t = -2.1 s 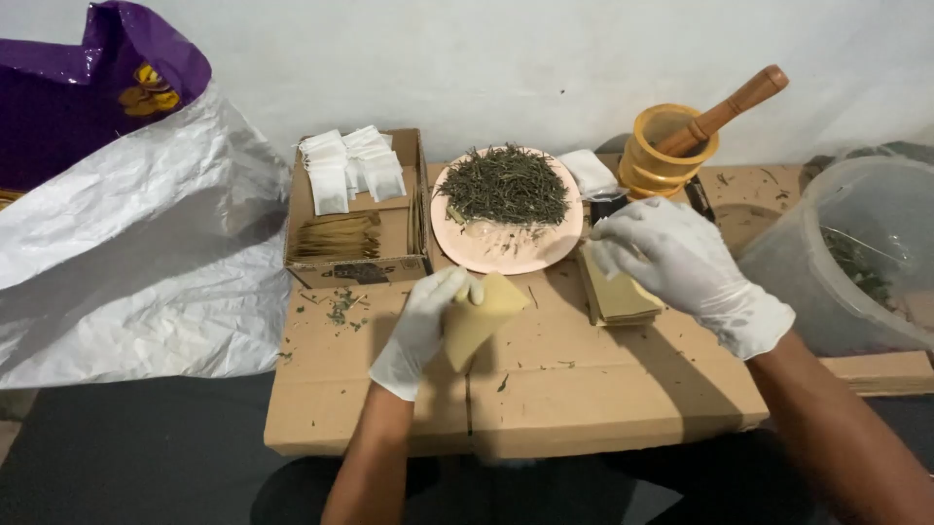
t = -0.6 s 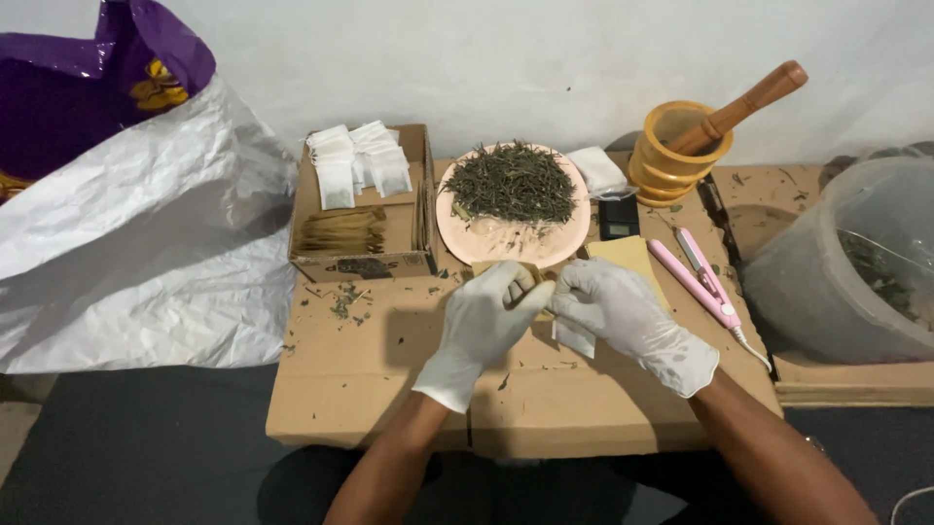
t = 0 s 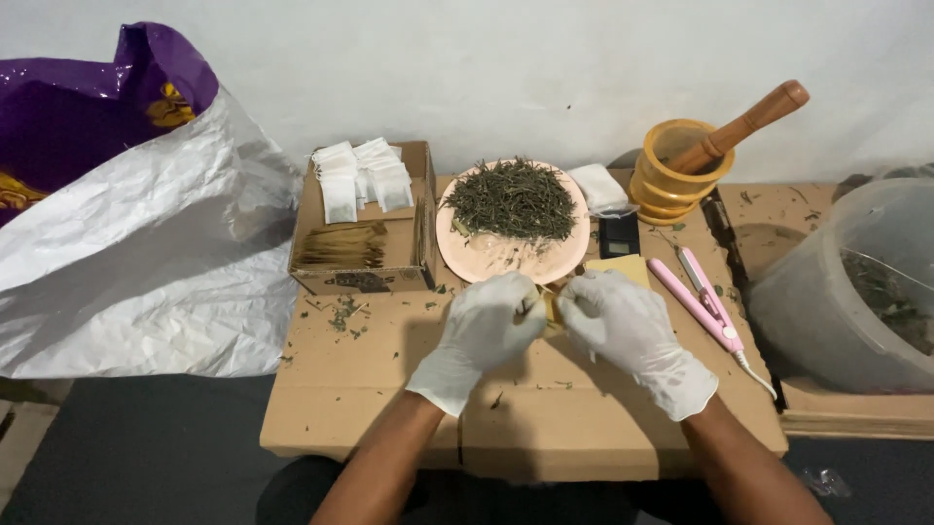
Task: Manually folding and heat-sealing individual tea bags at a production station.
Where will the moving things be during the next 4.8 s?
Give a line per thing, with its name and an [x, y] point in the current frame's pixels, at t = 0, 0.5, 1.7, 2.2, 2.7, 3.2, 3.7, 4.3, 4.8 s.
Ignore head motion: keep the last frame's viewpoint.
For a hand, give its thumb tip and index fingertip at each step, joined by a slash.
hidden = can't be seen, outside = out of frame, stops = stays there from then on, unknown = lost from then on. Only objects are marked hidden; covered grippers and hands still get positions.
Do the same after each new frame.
brown kraft paper pouch: [550, 308] [550, 311] [553, 326] [559, 334] [548, 312] [546, 317] [550, 317] [544, 307] [547, 292]
white tea bag: [587, 350] [563, 359] [582, 359] [590, 338] [599, 318] [607, 297] [586, 295] [580, 282] [582, 270]
left hand: [545, 309]/[525, 313] [542, 329]/[527, 322] [570, 369]/[567, 284] [583, 372]/[573, 294] [573, 353]/[558, 276] [574, 357]/[548, 282] [582, 367]/[554, 280] [582, 346]/[543, 271] [582, 316]/[539, 252]
right hand: [559, 313]/[570, 313] [553, 320]/[560, 327] [567, 338]/[543, 327] [555, 344]/[551, 337] [568, 316]/[568, 308] [606, 280]/[601, 257] [579, 279]/[579, 259] [571, 281]/[566, 249] [588, 269]/[589, 221]

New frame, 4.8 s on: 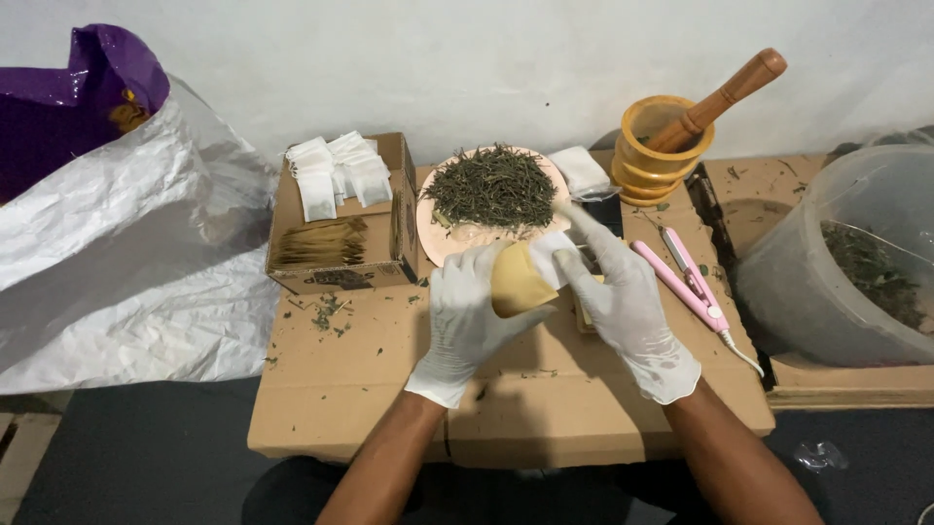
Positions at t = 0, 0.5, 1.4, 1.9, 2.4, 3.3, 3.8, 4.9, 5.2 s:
brown kraft paper pouch: [518, 281] [525, 277] [516, 266] [516, 285] [520, 303] [502, 263] [535, 257] [524, 305] [526, 310]
left hand: [555, 305]/[507, 242] [557, 305]/[514, 236] [520, 296]/[449, 211] [498, 256]/[514, 256] [526, 294]/[545, 287] [474, 254]/[511, 251] [541, 283]/[530, 257] [532, 282]/[519, 292] [527, 276]/[514, 286]
right hand: [557, 257]/[555, 207] [552, 264]/[552, 262] [536, 269]/[524, 262] [540, 306]/[521, 304] [523, 340]/[498, 315] [575, 262]/[580, 220] [514, 285]/[524, 282] [516, 292]/[536, 313] [528, 288]/[548, 310]

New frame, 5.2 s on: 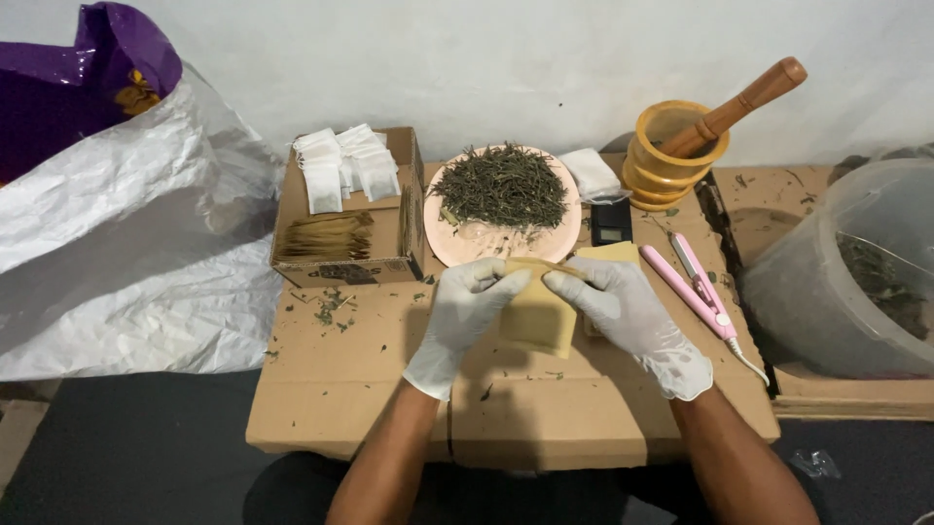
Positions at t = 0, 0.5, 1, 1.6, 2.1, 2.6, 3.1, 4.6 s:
brown kraft paper pouch: [539, 308] [537, 296] [460, 263] [471, 275] [498, 286] [513, 296] [511, 303] [504, 305]
pink mini flat iron sealer: [690, 287] [690, 287] [686, 280] [696, 256] [564, 290] [539, 277] [535, 282] [509, 310]
left hand: [541, 273]/[528, 283] [541, 308]/[534, 299] [440, 261]/[445, 257] [452, 269]/[457, 280] [477, 281]/[489, 281] [492, 291]/[493, 300] [491, 294]/[495, 302] [499, 327]/[506, 311]
right hand: [541, 285]/[560, 308] [548, 264]/[549, 268] [669, 282]/[710, 285] [691, 270]/[711, 238] [565, 316]/[571, 269] [543, 301]/[546, 255] [541, 301]/[537, 261] [524, 329]/[517, 302]

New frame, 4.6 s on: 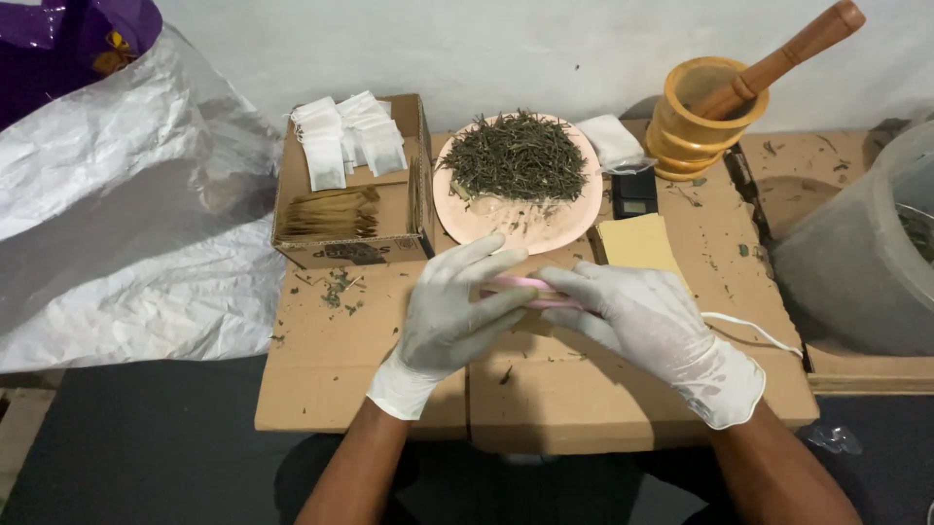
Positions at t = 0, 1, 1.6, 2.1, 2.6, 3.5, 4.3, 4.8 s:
brown kraft paper pouch: [531, 287] [503, 304] [502, 304] [511, 303] [508, 315] [524, 316] [517, 315] [514, 315]
pink mini flat iron sealer: [540, 293] [532, 296] [530, 294] [522, 312] [528, 326] [549, 294] [549, 281] [549, 282]
left hand: [526, 311]/[535, 294] [501, 309]/[528, 306] [503, 309]/[530, 307] [502, 301]/[500, 279] [504, 304]/[512, 292] [511, 311]/[518, 296] stops
right hand: [551, 313]/[542, 284] [550, 314]/[532, 279] [551, 311]/[526, 269] [539, 322]/[520, 292] [537, 338]/[520, 306] [561, 311]/[547, 277] [552, 301]/[549, 273] [556, 302]/[548, 273]

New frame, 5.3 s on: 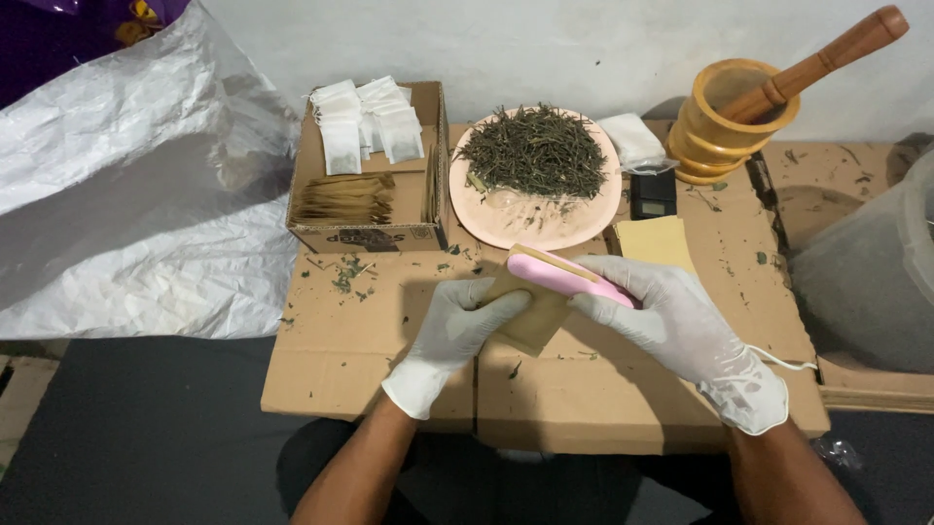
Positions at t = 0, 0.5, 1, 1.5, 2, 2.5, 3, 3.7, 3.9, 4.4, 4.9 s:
brown kraft paper pouch: [531, 306] [532, 309] [533, 310] [532, 311] [532, 314] [510, 277] [389, 207] [427, 154] [431, 158] [438, 167] hidden
pink mini flat iron sealer: [572, 280] [572, 279] [570, 281] [567, 281] [579, 284] [737, 225] [747, 254] [737, 254] [737, 255] [737, 263] [737, 263]
left hand: [527, 298]/[531, 296] [535, 301]/[538, 299] [535, 300]/[537, 299] [536, 297]/[540, 298] [540, 302]/[544, 303] [491, 266]/[479, 305] [375, 202]/[374, 184] [410, 159]/[414, 162] [417, 162]/[420, 171] [431, 165]/[423, 172] [437, 164]/[409, 158]
right hand: [574, 298]/[562, 259] [569, 302]/[560, 263] [570, 300]/[561, 266] [570, 300]/[561, 264] [573, 304]/[561, 265] [727, 241]/[744, 195] [731, 265]/[758, 278] [717, 267]/[750, 253] [717, 267]/[751, 261] [716, 267]/[751, 265] [714, 268]/[750, 272]

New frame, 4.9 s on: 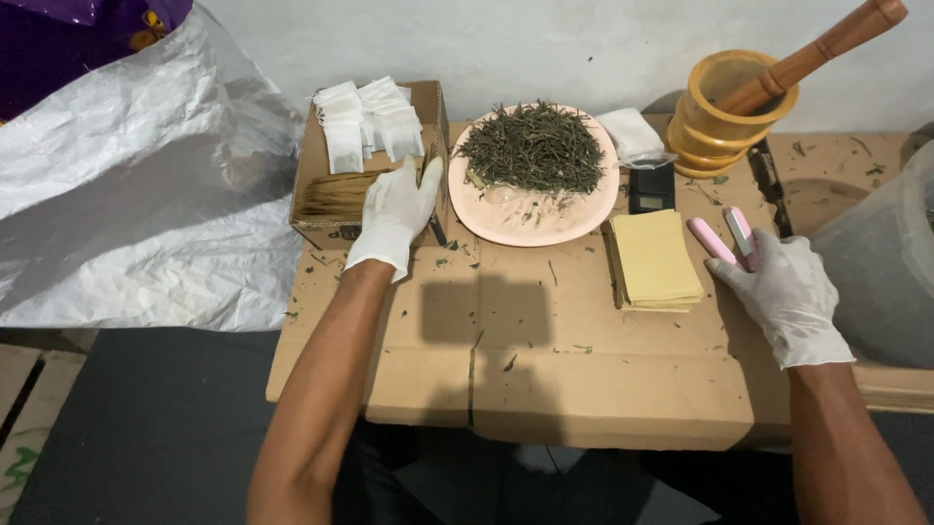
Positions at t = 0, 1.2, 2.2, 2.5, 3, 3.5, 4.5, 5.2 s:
white tea bag: hidden hidden hidden hidden hidden hidden [438, 153] [532, 251]
left hand: [434, 160]/[409, 155] [500, 291]/[497, 282] [494, 276]/[480, 295] [445, 259]/[459, 263] [380, 128]/[373, 141] [416, 139]/[387, 134] [450, 179]/[422, 170] [523, 284]/[490, 284]
right hand: [713, 261]/[750, 264] [525, 286]/[519, 273] [521, 294]/[517, 284] [520, 290]/[514, 281] [518, 285]/[512, 276] [518, 282]/[512, 272] [520, 281]/[519, 266] [536, 234]/[536, 232]

